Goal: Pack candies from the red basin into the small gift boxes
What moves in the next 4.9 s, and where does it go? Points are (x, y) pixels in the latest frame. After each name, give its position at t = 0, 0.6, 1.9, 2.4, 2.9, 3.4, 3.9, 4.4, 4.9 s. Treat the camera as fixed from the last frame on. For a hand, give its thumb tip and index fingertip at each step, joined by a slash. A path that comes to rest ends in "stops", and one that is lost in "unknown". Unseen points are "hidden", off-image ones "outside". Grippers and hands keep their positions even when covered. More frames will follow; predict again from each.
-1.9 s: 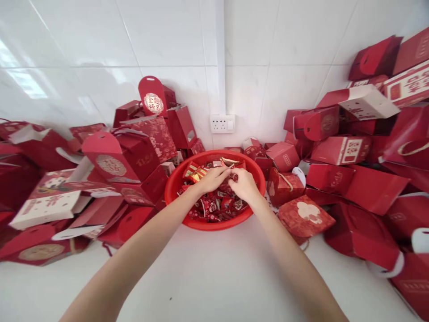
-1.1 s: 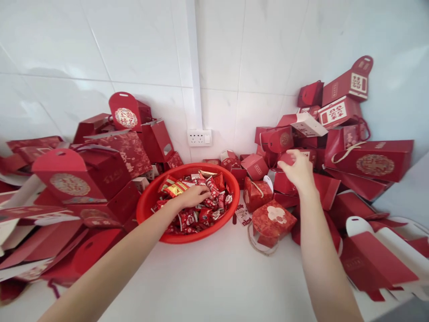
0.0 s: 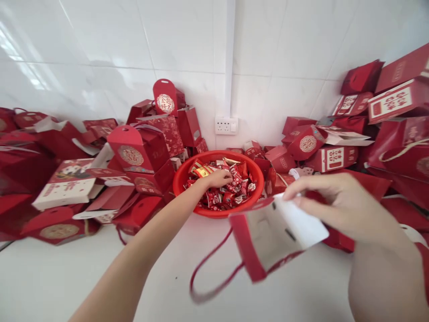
small red gift box with cord handles: (271, 237) (213, 253) stops
orange-red candy packet: hidden hidden hidden hidden hidden hidden (233, 179) (237, 162) (241, 168)
left hand: (231, 181)/(231, 184) (230, 183)/(231, 185) (240, 200)/(241, 189) (243, 196)/(244, 184) (236, 203)/(241, 186) (234, 202)/(240, 194) (237, 174)/(237, 170) (231, 162)/(233, 157) (233, 158)/(235, 160)
right hand: (293, 198)/(283, 202) (231, 181)/(226, 179) (246, 159)/(248, 157) (245, 159)/(246, 158) (245, 160)/(245, 159) (244, 160)/(245, 159) (241, 158)/(242, 159) (232, 167)/(234, 164) (234, 161)/(239, 163)

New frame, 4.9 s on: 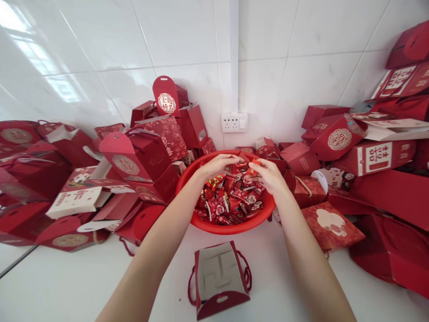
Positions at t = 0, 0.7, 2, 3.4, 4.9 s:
red candy packet with white ends: hidden hidden hidden (260, 171) (244, 163)
orange-red candy packet: (252, 172) (250, 177) (261, 170) hidden hidden
left hand: (243, 161)/(245, 162) (243, 174)/(246, 176) (254, 205)/(259, 191) (252, 189)/(256, 187) (238, 160)/(243, 158)
right hand: (244, 164)/(250, 165) (246, 165)/(247, 167) (256, 163)/(258, 159) (255, 163)/(260, 157) (250, 161)/(251, 165)

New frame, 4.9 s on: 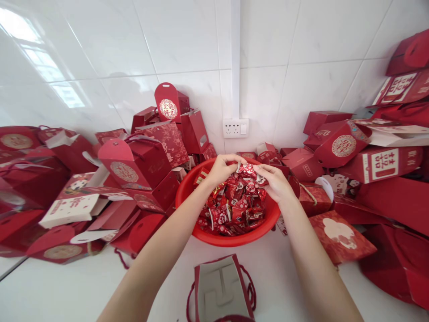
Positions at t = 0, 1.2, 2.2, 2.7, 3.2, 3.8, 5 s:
small dark red candy packet: hidden hidden (144, 319) (163, 289) (202, 280) (198, 300) hidden
red candy packet with white ends: (247, 169) (238, 176) (247, 196) (264, 192) (272, 202) (268, 215) (234, 294)
pink-red nougat packet with white circle: (261, 180) (259, 187) (277, 215) (300, 214) (315, 234) (311, 246) (259, 236)
left hand: (240, 166)/(245, 164) (217, 190)/(228, 174) (202, 269)/(204, 271) (158, 296)/(172, 277) (200, 289)/(215, 261) (193, 283)/(220, 261) (236, 250)/(241, 244)
right hand: (253, 167)/(254, 171) (242, 175)/(247, 175) (248, 199)/(251, 191) (266, 192)/(267, 187) (274, 208)/(278, 197) (268, 223)/(274, 209) (243, 242)/(221, 225)

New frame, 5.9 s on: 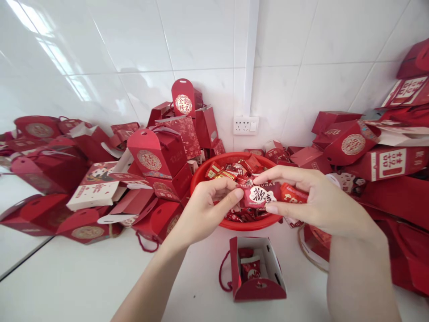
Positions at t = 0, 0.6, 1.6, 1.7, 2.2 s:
pink-red nougat packet with white circle: (258, 194) (256, 200) (242, 244) (241, 244) (226, 246)
orange-red candy packet: (292, 194) (295, 190) (259, 195) (260, 199) (259, 206)
left hand: (248, 191)/(244, 204) (252, 191)/(248, 196) (267, 204)/(248, 225) (261, 203)/(241, 225) (247, 198)/(235, 226)
right hand: (265, 204)/(254, 185) (275, 175)/(262, 168) (246, 183)/(246, 183) (249, 181)/(247, 181) (265, 195)/(258, 187)

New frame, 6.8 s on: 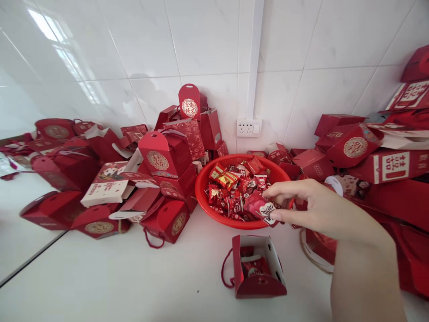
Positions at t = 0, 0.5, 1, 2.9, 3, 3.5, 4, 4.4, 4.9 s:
small red gift box with cord handles: (258, 267) (258, 267) (258, 267) (258, 278) stops
right hand: (268, 212)/(259, 204) (269, 212)/(260, 204) (272, 214)/(259, 205) (263, 255)/(263, 238) (260, 258)/(262, 241) (265, 260)/(266, 248) (271, 256)/(266, 246) (273, 257)/(269, 252) (268, 268)/(262, 262)

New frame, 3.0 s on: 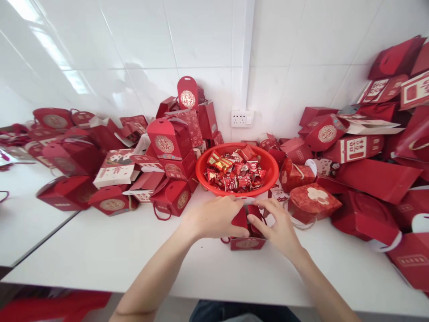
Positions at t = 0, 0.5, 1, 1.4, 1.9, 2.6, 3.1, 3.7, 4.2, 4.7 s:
left hand: (247, 232)/(250, 214) (243, 227)/(242, 219) (238, 225)/(238, 212) (239, 223)/(239, 208) (240, 224)/(244, 218) (246, 225)/(250, 224) (246, 224)/(250, 219) stops
right hand: (249, 213)/(251, 204) (252, 216)/(254, 210) (257, 214)/(254, 209) (259, 214)/(256, 212) (254, 220)/(250, 217) (253, 224)/(253, 227) stops

